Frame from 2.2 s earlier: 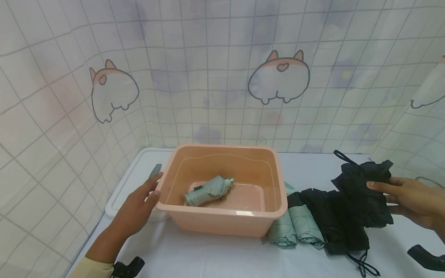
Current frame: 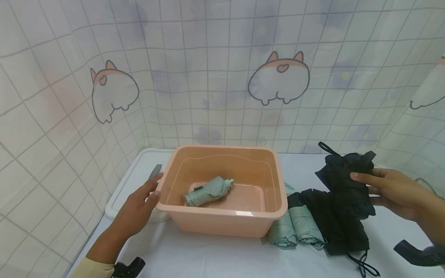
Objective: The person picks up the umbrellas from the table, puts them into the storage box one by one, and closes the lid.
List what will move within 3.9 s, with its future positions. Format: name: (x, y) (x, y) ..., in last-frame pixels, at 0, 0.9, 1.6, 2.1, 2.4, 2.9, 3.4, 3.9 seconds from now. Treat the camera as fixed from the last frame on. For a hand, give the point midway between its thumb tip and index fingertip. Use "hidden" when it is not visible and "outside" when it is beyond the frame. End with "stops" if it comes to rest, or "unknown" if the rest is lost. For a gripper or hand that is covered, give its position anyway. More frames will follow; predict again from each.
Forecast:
black folded umbrella with loose fabric: (349, 184) (343, 180) (336, 177) (332, 174) (328, 173) (324, 171) (319, 170) (314, 169)
right hand: (351, 172) (342, 169) (336, 166) (331, 164) (327, 162) (324, 161) (320, 159) (314, 159)

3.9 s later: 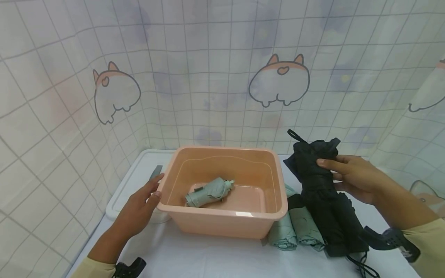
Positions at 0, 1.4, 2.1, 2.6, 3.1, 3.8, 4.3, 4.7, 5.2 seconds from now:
black folded umbrella with loose fabric: (314, 171) (301, 171) (294, 172) (290, 171) (283, 172) (251, 193) stops
right hand: (314, 160) (302, 158) (293, 158) (289, 158) (288, 159) (298, 165) (308, 175) (320, 182) (332, 189)

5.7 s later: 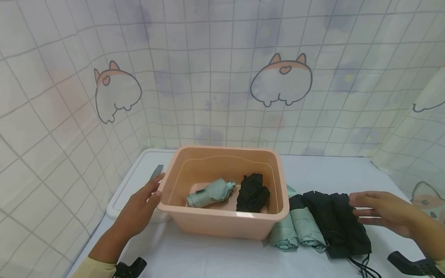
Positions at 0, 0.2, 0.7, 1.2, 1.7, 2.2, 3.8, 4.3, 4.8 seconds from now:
black folded umbrella in a sleeve: (351, 224) (351, 224) (351, 224) (351, 224) (351, 224) (351, 223) hidden (358, 202) (358, 196)
right hand: (345, 194) (348, 196) (351, 203) (350, 209) (347, 212) (344, 213) unknown

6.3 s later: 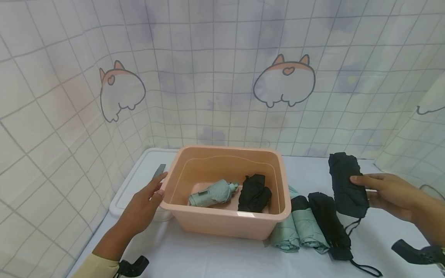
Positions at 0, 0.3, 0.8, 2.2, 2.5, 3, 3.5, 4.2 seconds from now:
black folded umbrella in a sleeve: (348, 185) (345, 182) (339, 180) hidden (317, 174) (309, 173) (303, 172) (292, 171)
right hand: (345, 177) (341, 175) (337, 173) unknown

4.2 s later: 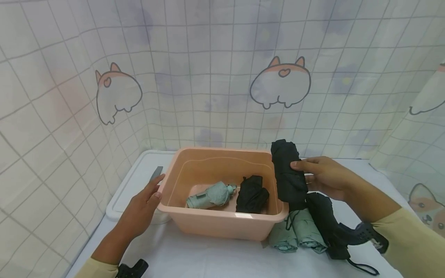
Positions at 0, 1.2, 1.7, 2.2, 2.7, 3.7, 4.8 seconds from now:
black folded umbrella in a sleeve: (289, 171) (271, 169) (265, 170) (225, 199) stops
right hand: (286, 164) (271, 161) (266, 162) (268, 165) (279, 166) (302, 178) (328, 196)

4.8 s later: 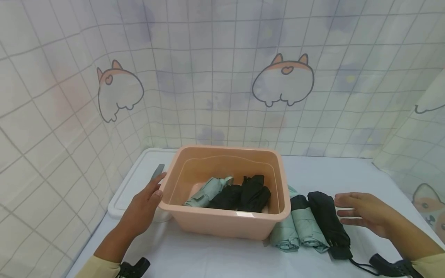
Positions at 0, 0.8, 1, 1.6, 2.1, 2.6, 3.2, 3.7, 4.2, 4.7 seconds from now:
black folded umbrella with wrist strap: (330, 224) (330, 224) (330, 224) (330, 224) (329, 224) (329, 225) (332, 218) (335, 206) (333, 198) (330, 193)
right hand: (330, 196) (333, 206) (332, 208) (329, 213) (326, 214) (325, 215) (329, 205) (333, 194) (332, 187) (329, 183)

